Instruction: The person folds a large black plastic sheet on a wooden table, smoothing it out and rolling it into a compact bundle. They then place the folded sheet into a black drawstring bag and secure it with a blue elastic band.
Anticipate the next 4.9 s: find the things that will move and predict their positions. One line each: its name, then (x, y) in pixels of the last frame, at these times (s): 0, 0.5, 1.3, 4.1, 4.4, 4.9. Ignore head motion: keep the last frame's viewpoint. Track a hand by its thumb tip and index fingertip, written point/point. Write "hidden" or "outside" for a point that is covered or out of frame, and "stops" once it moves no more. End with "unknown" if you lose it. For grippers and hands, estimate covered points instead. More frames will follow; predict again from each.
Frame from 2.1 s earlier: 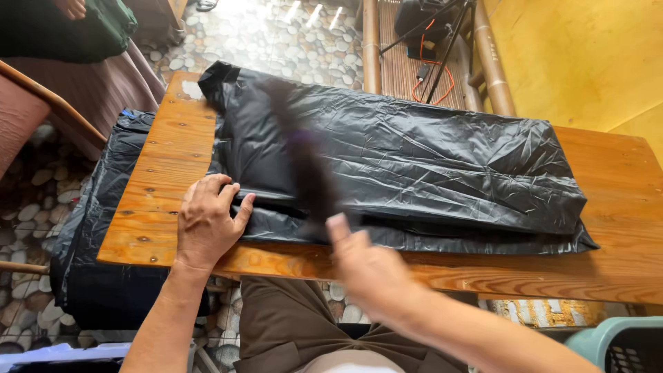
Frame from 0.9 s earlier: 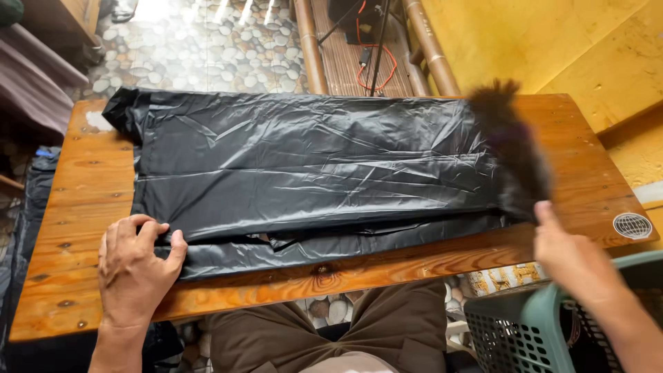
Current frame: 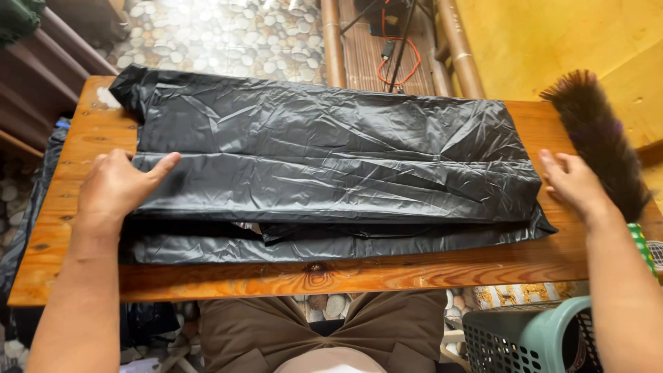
black plastic sheet: (331, 168) (338, 164) (333, 163) (352, 183) stops
feather duster with green handle: (606, 161) (606, 161) (606, 161) (201, 212) (558, 169) (326, 190)
left hand: (177, 156)/(127, 161) (181, 151)/(158, 158) (166, 145)/(165, 141) (184, 203)/(167, 165) (188, 205)/(179, 174) (184, 207)/(175, 176)
right hand: (542, 153)/(551, 157) (504, 150)/(504, 149) (508, 163)/(506, 157) (318, 295)/(300, 246) (540, 243)/(548, 215) (397, 275)/(383, 237)

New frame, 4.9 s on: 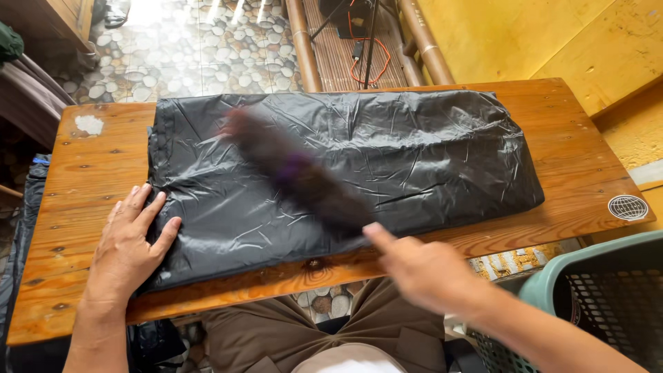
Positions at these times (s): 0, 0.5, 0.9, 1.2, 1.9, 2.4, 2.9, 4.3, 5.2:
black plastic sheet: (342, 176) (342, 176) (342, 176) (342, 176) (338, 168) (339, 167) (341, 164) (322, 171) (291, 189)
feather duster with green handle: (313, 186) (373, 167) (408, 155) (558, 123) (527, 98) stops
left hand: (176, 225)/(163, 196) (179, 224)/(168, 197) (178, 228)/(165, 198) (174, 231)/(161, 201) (182, 166)/(143, 169) (180, 159)/(176, 156) (181, 154)/(181, 151) (241, 230)/(231, 178) (116, 196)/(105, 187)
right hand: (393, 260)/(375, 227) (407, 252)/(398, 217) (454, 224)/(445, 197) (577, 184)/(595, 172) (492, 124)/(498, 134) (498, 134)/(496, 133) (494, 138)/(494, 132) (405, 179)/(397, 132) (301, 138)/(310, 143)

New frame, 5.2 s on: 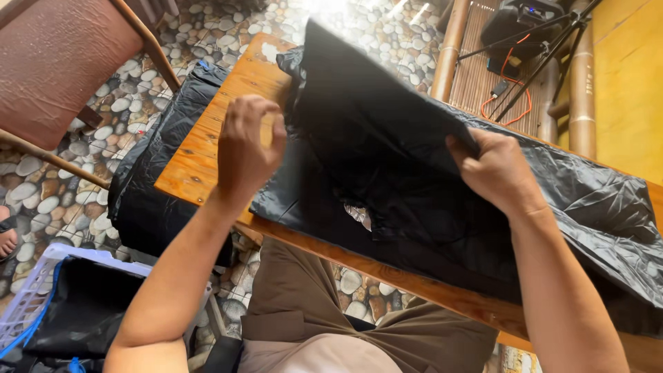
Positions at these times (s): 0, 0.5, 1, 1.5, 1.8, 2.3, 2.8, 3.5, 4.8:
black plastic sheet: (435, 186) (430, 178) (433, 177) (449, 183) (448, 188) (448, 190) (454, 194) stops
left hand: (284, 120)/(281, 109) (291, 82)/(300, 59) (304, 63)/(311, 51) (292, 56)/(311, 81) (315, 88)/(310, 93) (317, 86)/(297, 95) (328, 70)/(306, 63) (364, 246)/(370, 200) (376, 268)/(386, 257)
right hand: (448, 146)/(453, 155) (462, 136)/(472, 156) (466, 132)/(482, 154) (415, 193)/(405, 169) (371, 231)/(375, 186) (361, 239)/(370, 198) (360, 237)/(366, 205) (367, 234)/(372, 208) (419, 233)/(407, 212)

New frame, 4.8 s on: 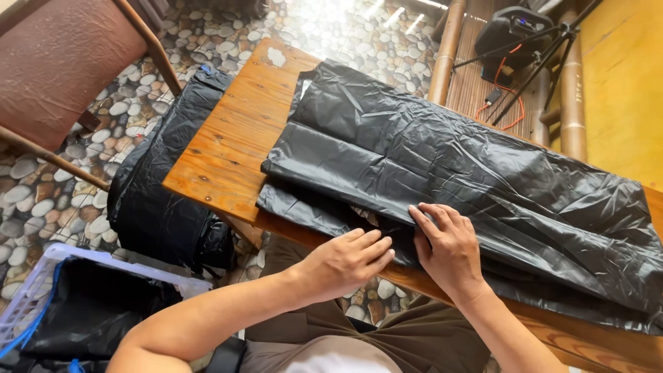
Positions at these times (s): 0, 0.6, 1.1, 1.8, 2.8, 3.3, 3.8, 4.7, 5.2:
feather duster with green handle: outside outside outside outside outside outside outside outside (436, 182)
left hand: (381, 262)/(391, 251) (378, 249)/(381, 247) (385, 253)/(391, 213) (389, 238)/(391, 220) (439, 264)/(457, 243) (438, 262)/(457, 245) (438, 261)/(455, 246) (431, 258)/(443, 249) (420, 259)/(440, 251)
right hand: (421, 229)/(409, 209) (411, 233)/(402, 218) (417, 234)/(415, 214) (430, 274)/(443, 231) (505, 284)/(512, 255) (579, 196)/(607, 165) (565, 181)/(579, 167) outside (489, 289)/(484, 252)

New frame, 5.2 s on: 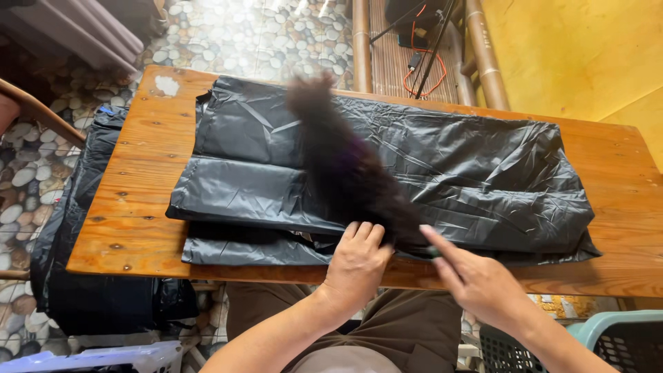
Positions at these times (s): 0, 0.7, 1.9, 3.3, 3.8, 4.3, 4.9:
black plastic sheet: (383, 181) (383, 181) (398, 175) (403, 152) (408, 153) (383, 155) (383, 156)
feather duster with green handle: (357, 181) (600, 169) (657, 150) stops
left hand: (373, 253)/(390, 240) (381, 247)/(397, 234) (326, 275)/(335, 216) (238, 131)/(219, 159) (231, 128)/(217, 156) (225, 131)/(216, 150) (231, 140)/(210, 147)
right hand: (441, 264)/(429, 228) (600, 240)/(608, 219) (442, 239)/(420, 213) (511, 172)/(519, 157) (607, 178)/(603, 170) (563, 156)/(566, 163) (559, 150)/(578, 156)

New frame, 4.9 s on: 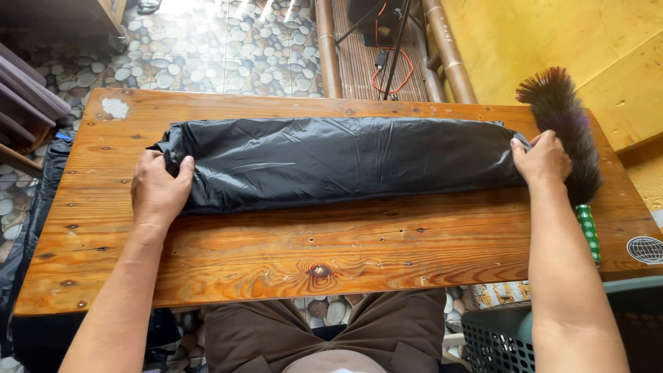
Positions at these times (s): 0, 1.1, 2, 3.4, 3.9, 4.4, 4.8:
feather duster with green handle: (570, 155) (570, 155) (570, 155) (570, 155) (554, 115) (447, 163) (567, 153)
left hand: (189, 158)/(169, 168) (265, 156)/(247, 130) (251, 157)/(230, 126) (237, 152)/(220, 126) (223, 138)/(202, 117) (222, 145)/(210, 124) (223, 145)/(210, 124)
right hand: (516, 139)/(534, 143) (367, 157)/(368, 132) (464, 129)/(470, 118) (591, 152)/(605, 140) (553, 189)/(565, 182) (486, 241)/(488, 218) (587, 203)/(593, 189)

